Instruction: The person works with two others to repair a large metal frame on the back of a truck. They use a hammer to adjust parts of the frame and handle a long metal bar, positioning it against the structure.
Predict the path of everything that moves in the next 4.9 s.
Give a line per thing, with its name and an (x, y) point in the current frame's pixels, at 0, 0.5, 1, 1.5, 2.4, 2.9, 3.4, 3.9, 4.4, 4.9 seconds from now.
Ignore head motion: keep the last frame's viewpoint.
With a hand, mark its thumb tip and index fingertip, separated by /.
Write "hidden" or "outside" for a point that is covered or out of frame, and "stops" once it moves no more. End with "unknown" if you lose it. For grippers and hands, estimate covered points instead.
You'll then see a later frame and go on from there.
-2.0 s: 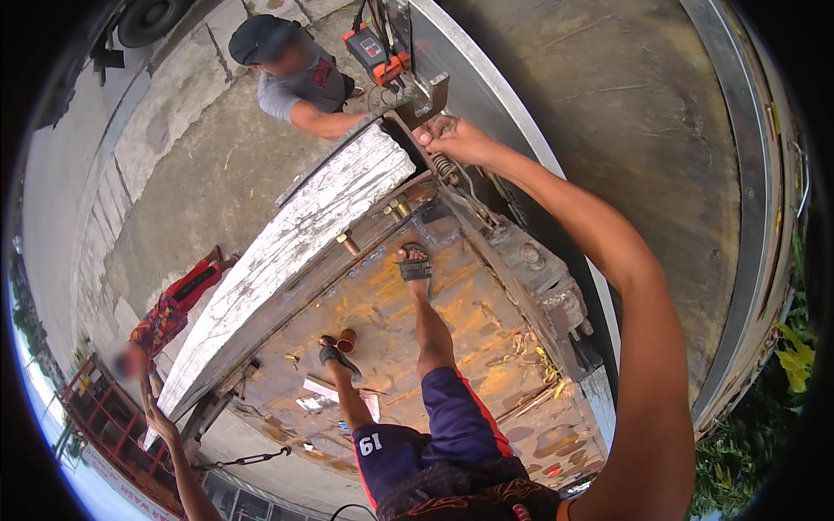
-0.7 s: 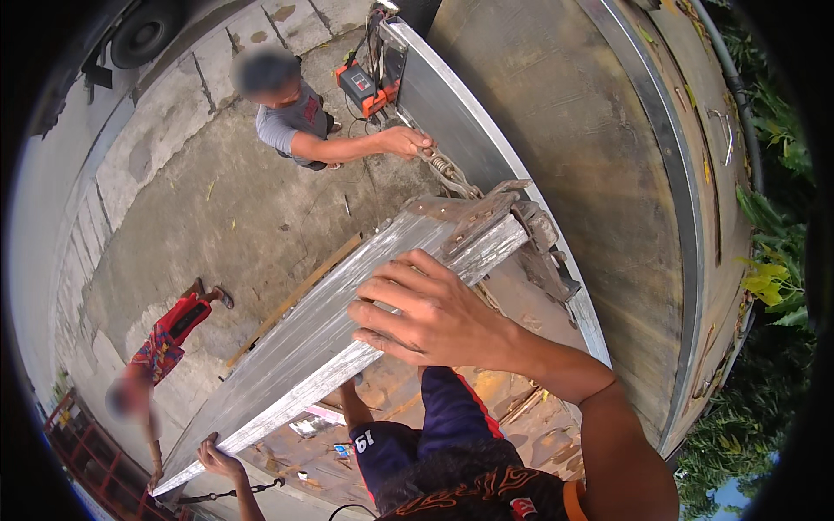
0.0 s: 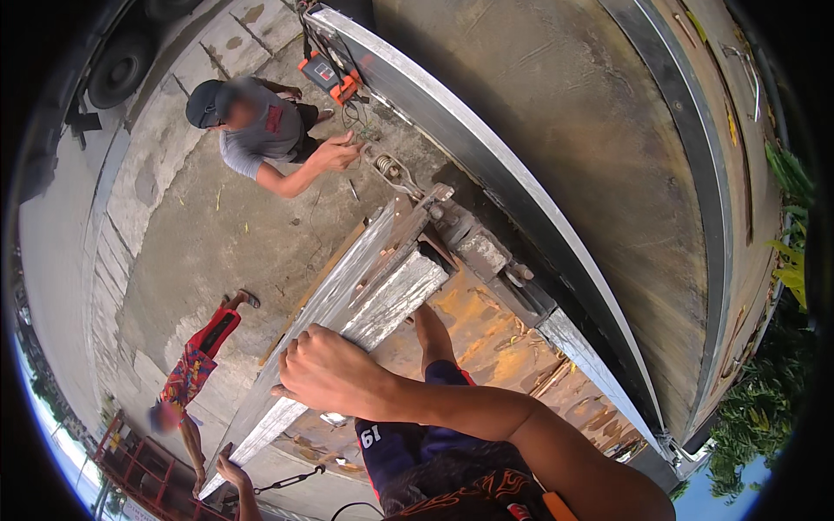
left hand: (221, 451)/(230, 445) (221, 443)/(234, 438) (221, 444)/(233, 441) (225, 444)/(235, 441) (228, 404)/(231, 399) (258, 436)/(257, 427) (304, 430)/(276, 410) (302, 440)/(281, 429) (303, 437)/(283, 427) (306, 434)/(286, 424)
right hand: (287, 388)/(315, 372) (302, 377)/(318, 383) (307, 388)/(320, 382) (290, 394)/(320, 376) (269, 374)/(296, 325) (298, 401)/(309, 354) (307, 352)/(343, 316) (333, 344)/(370, 323) (341, 339)/(376, 321) (345, 333)/(379, 314)

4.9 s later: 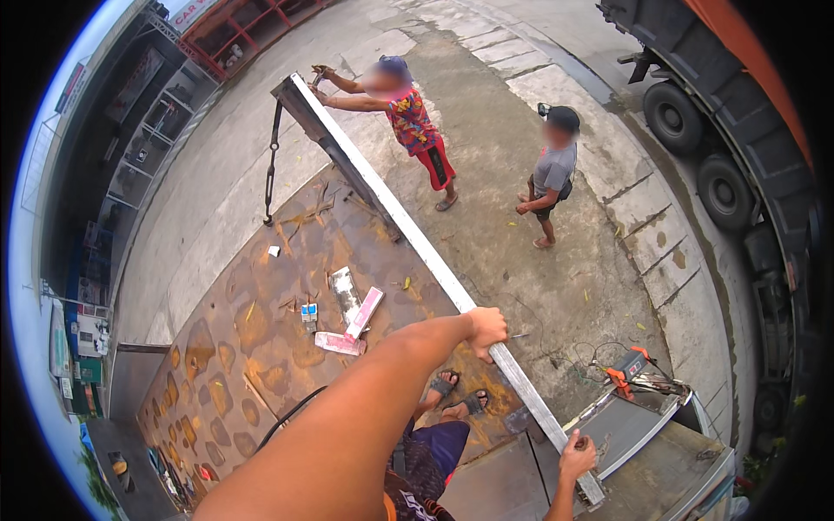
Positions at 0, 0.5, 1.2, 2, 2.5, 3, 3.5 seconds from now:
left hand: (485, 361)/(490, 339) (483, 361)/(489, 339) (479, 365)/(487, 342) (484, 366)/(490, 343) (458, 358)/(464, 336) (247, 367)/(250, 372) (276, 313)/(279, 316)
right hand: (576, 431)/(576, 446) (577, 431)/(577, 444) (573, 434)/(574, 445) (576, 434)/(578, 443) (502, 304)/(515, 311) (462, 247)/(496, 260) (385, 178)/(417, 180)

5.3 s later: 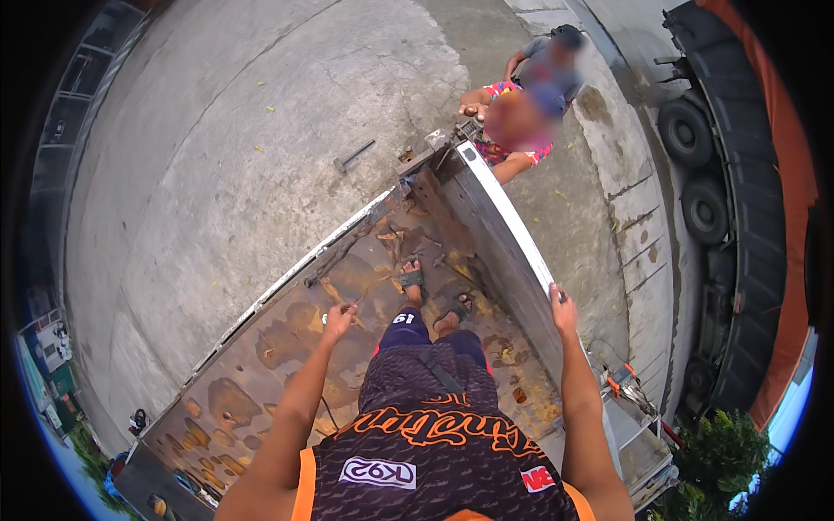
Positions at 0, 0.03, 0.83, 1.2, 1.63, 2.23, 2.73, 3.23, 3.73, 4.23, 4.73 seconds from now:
large rusty turnbuckle: (459, 238) (459, 238) (459, 238) (459, 238) (459, 238) (486, 250) (484, 251) (486, 253) (485, 252) (476, 257) (478, 258)
left hand: (356, 308)/(355, 308) (356, 305)/(356, 305) (396, 291)/(397, 285) (441, 255)/(438, 251) (480, 261)/(475, 252) (481, 268)/(484, 259) (491, 271)/(486, 262) (493, 273)/(491, 262) (432, 265)/(427, 261) (438, 261)/(444, 255) (426, 260)/(424, 249)
right hand: (551, 285)/(557, 290) (551, 285)/(558, 291) (536, 275)/(550, 266) (542, 288)/(559, 274) (521, 331)/(539, 323) (472, 275)/(492, 262) (483, 273)/(494, 268) (482, 272)/(494, 268) (474, 272)/(493, 267) (473, 275)/(492, 272) (476, 280)/(497, 277)

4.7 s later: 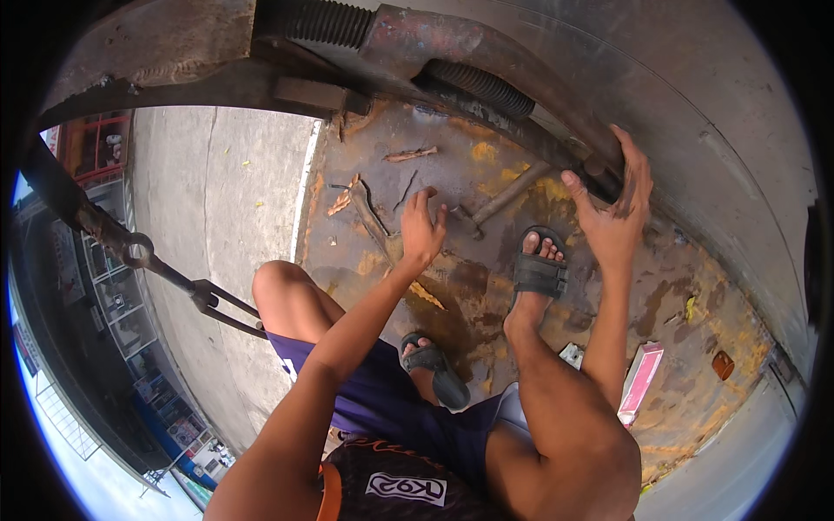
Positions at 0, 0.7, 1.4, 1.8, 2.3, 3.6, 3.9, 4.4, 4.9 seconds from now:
Y-shaped flat steel piece: (380, 232) (403, 238) (524, 294) (534, 229) (527, 208) (526, 182) (527, 179) (515, 184) (523, 174)
large rusty turnbuckle: (502, 89) (509, 90) (509, 90) (509, 90) (509, 90) (512, 102) (513, 104) (510, 90) (510, 90)
left hand: (447, 207)/(431, 188) (408, 245)/(407, 239) (480, 311)/(448, 262) (504, 237)/(499, 218) (495, 219)/(494, 204) (511, 176)/(489, 183) (507, 174)/(486, 181) (488, 184)/(472, 202) (502, 164)/(480, 175)
right hand: (562, 174)/(612, 129) (568, 211)/(581, 199) (569, 338)/(579, 292) (564, 240)/(569, 218) (568, 204)/(552, 205) (597, 198)/(578, 194) (598, 198)/(574, 187) (586, 201)/(555, 187) (583, 195)/(567, 177)

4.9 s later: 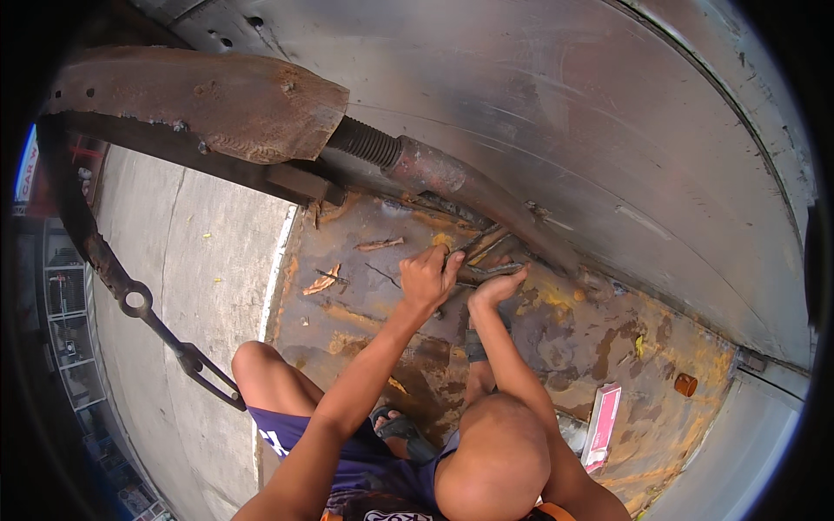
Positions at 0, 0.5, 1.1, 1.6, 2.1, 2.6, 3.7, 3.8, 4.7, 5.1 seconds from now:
Y-shaped flat steel piece: (480, 258) (476, 258) (483, 248) (476, 261) (470, 274) (464, 336) (411, 301) (407, 308) (594, 208) (588, 207)
large rusty turnbuckle: (472, 193) (479, 208) (482, 205) (479, 214) (486, 196) stops
left hand: (462, 251)/(443, 261) (467, 250)/(442, 252) (468, 237)/(446, 235) (473, 236)/(445, 231) (438, 274)/(426, 283) (452, 328)/(462, 336) (406, 293)/(413, 295) (412, 298)/(418, 302) (674, 222)/(672, 196) (677, 215)/(665, 199)
right hand: (529, 270)/(514, 256) (532, 269)/(520, 251) (535, 257)/(525, 233) (530, 249)/(517, 222) (512, 280)/(490, 275) (485, 370)/(503, 328) (510, 245)/(527, 210) (501, 253)/(516, 206) (647, 212)/(648, 193) (640, 219)/(644, 199)

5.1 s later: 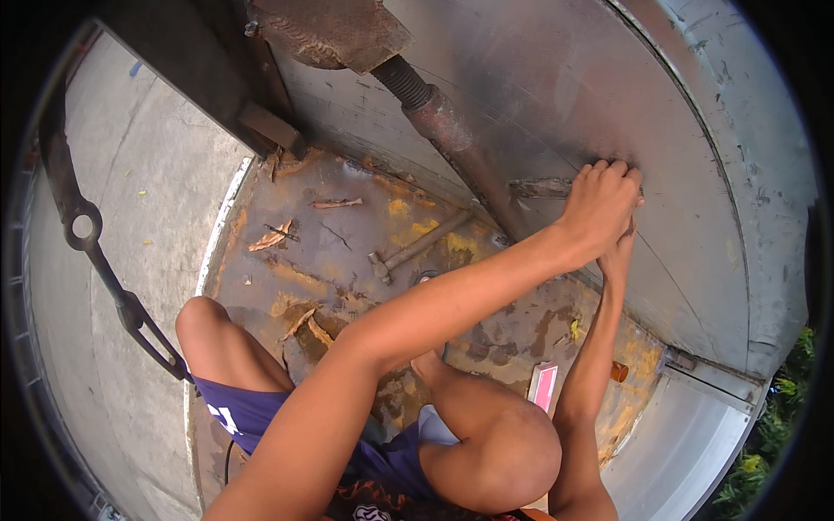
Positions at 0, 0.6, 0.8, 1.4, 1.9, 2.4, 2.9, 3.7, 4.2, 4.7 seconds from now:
Y-shaped flat steel piece: (554, 189) (549, 193) (548, 194) (553, 210) (542, 210) (525, 216) (531, 253) (523, 249) (489, 256) (483, 248)
large rusty turnbuckle: (469, 162) (463, 157) (463, 156) (464, 164) (459, 160) (456, 158) (461, 166) (462, 167) (462, 179) (450, 171)
left hand: (635, 204)/(627, 190) (629, 203)/(622, 195) (628, 207)/(624, 199) (636, 265)/(624, 238) (633, 243)/(618, 226) (603, 264)/(582, 257) (559, 296)/(549, 258) (549, 275)/(540, 264) (495, 308)/(503, 273) (523, 259)/(507, 263)
right hand: (597, 206)/(602, 192) (593, 216)/(595, 210) (597, 214)/(598, 210) (592, 250)/(595, 244) (588, 248)/(595, 231) (556, 261)/(568, 257) (579, 283)/(548, 267) (530, 230)/(516, 256) (513, 250)/(493, 274) (507, 250)/(490, 282)

